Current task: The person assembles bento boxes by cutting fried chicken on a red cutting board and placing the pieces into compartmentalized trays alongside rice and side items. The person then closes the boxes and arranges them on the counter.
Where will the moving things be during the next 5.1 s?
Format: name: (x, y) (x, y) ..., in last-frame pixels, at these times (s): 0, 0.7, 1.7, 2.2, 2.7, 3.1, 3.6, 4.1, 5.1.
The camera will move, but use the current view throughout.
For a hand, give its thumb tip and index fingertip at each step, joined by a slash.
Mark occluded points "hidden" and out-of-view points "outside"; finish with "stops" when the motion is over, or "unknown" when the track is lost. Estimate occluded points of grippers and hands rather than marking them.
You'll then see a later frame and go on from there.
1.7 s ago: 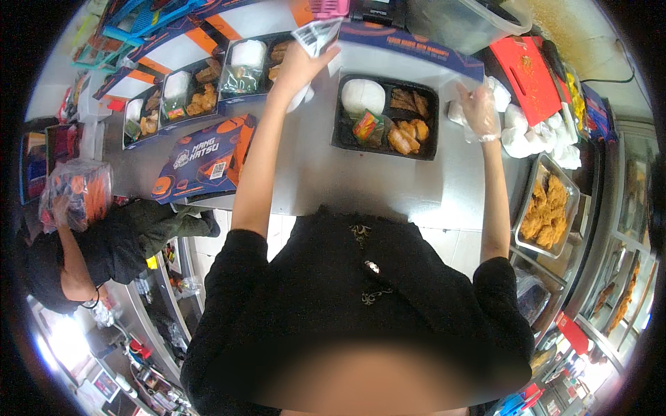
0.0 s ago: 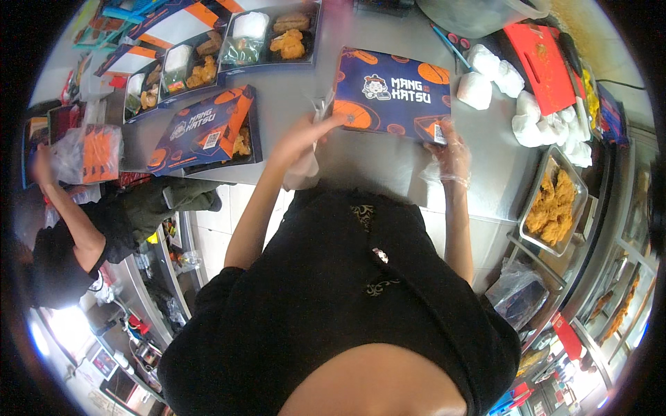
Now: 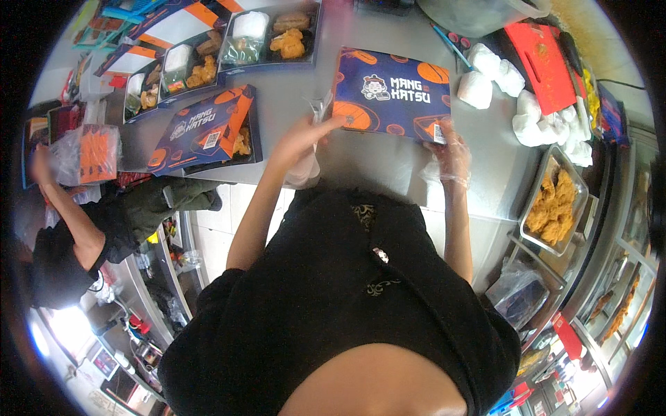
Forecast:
blue and orange bento box: (392, 95) (383, 98) (378, 101) (373, 106) (376, 103) (386, 101) (395, 92) (375, 97) (375, 97)
blue and orange bento box: (205, 131) (205, 131) (205, 131) (205, 131) (205, 131) (205, 131) (228, 125) (244, 119) (256, 129)
bunch of white printed paper slips: (316, 116) (308, 127) (301, 125) (304, 132) (307, 107) (321, 102) (161, 163) (176, 157) (200, 172)
left hand: (344, 119)/(332, 122) (334, 125)/(332, 126) (328, 132)/(317, 129) (326, 139)/(307, 132) (328, 108)/(317, 100) (314, 127)/(294, 103) (167, 154)/(174, 166) (183, 157)/(190, 159) (210, 174)/(210, 171)
right hand: (448, 121)/(440, 129) (445, 129)/(432, 130) (430, 130)/(435, 134) (428, 131)/(435, 124) (425, 119)/(431, 109) (429, 125)/(437, 116) (433, 114)/(447, 110) (299, 123)/(313, 118) (271, 138)/(293, 129)

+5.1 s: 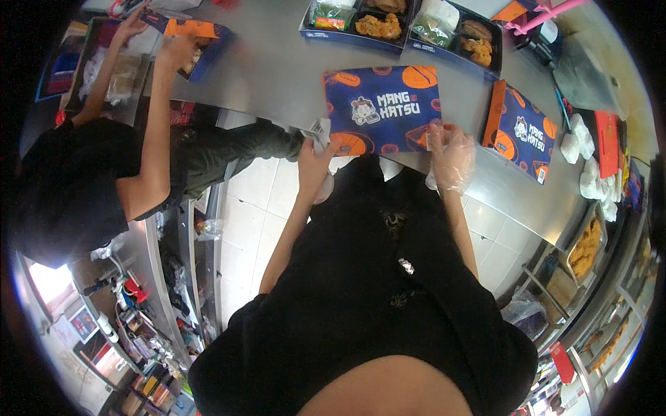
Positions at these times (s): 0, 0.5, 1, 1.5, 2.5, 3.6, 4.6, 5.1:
blue and orange bento box: (521, 130) (515, 129) (506, 131) (525, 143) (428, 110) (252, 67) (235, 23) (201, 25)
blue and orange bento box: (382, 109) (380, 104) (407, 108) (404, 110) hidden hidden hidden hidden
blue and orange bento box: (358, 18) (358, 18) (358, 18) (358, 18) (358, 18) (358, 18) (352, 16) (352, 49)
bunch of white printed paper slips: (317, 134) (315, 114) (347, 106) (342, 107) (350, 111) (217, 74) (215, 28) (259, 44)
left hand: (338, 140)/(325, 137) (335, 128)/(324, 118) (367, 121)/(356, 105) (367, 119)/(356, 105) (367, 110)/(351, 107) (217, 87)/(206, 85) (223, 38)/(210, 34) (274, 49)/(267, 38)
right hand: (432, 128)/(448, 128) (540, 153)/(552, 159) (530, 153)/(539, 147) (556, 176)/(555, 177) (461, 139)/(468, 132) (292, 91)/(302, 83) (376, 64)/(370, 44) (390, 110)/(381, 95)

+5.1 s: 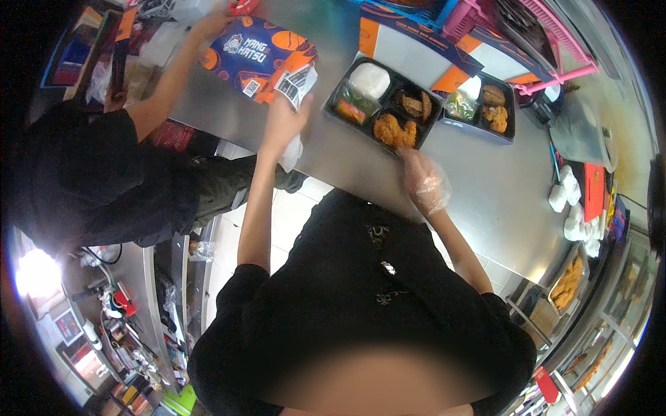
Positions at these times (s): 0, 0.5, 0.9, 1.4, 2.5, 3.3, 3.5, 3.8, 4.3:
blue and orange bento box: (384, 105) (389, 131) (356, 135) (358, 142) (359, 142) (347, 122) (346, 123) (348, 126) (347, 128)
bunch of white printed paper slips: (297, 85) (341, 51) (271, 70) (277, 113) (289, 175) (284, 153) (282, 152) (285, 159) (287, 166)
left hand: (312, 94)/(305, 80) (364, 71)/(345, 58) (295, 87)/(290, 78) (297, 127)/(298, 115) (311, 177)/(308, 179) (299, 156)/(302, 161) (299, 156)/(301, 160) (303, 165)/(302, 167) (303, 169)/(295, 167)
right hand: (409, 167)/(403, 153) (432, 84)/(458, 87) (427, 88)/(431, 74) (427, 118)/(422, 103) (409, 166)/(414, 166) (394, 146)/(399, 152) (398, 147)/(401, 152) (397, 151)/(408, 148) (395, 149)/(402, 145)

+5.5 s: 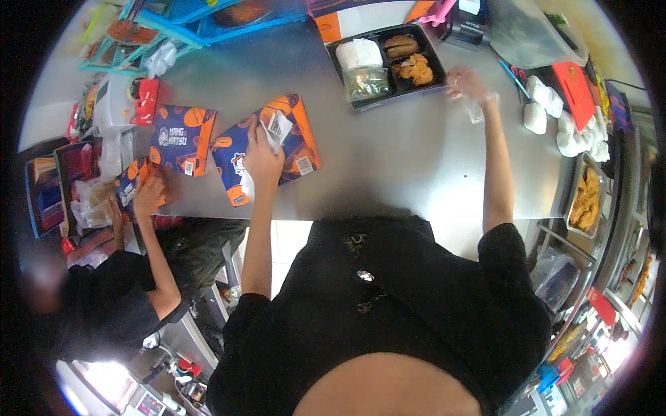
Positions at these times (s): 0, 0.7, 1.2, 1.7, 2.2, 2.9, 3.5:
blue and orange bento box: (265, 149) (283, 145) (295, 145) (285, 165) (308, 180) stops
blue and orange bento box: (387, 67) (389, 78) (404, 91) (343, 115) (302, 134) (307, 128) (302, 132)
bunch of white printed paper slips: (276, 128) (257, 164) (272, 161) (248, 164) (211, 99) (231, 165) (246, 181)
left hand: (276, 145)/(259, 125) (273, 172)/(243, 163) (287, 171)/(257, 159) (263, 164)/(251, 153) (240, 96)/(222, 92) (249, 165)/(240, 142) (262, 187)/(260, 187)
right hand: (447, 78)/(443, 76) (448, 102)/(444, 100) (473, 116)/(463, 114) (418, 120)/(417, 114) (324, 75)/(352, 36) (371, 93)/(351, 73) (357, 118)/(372, 106)

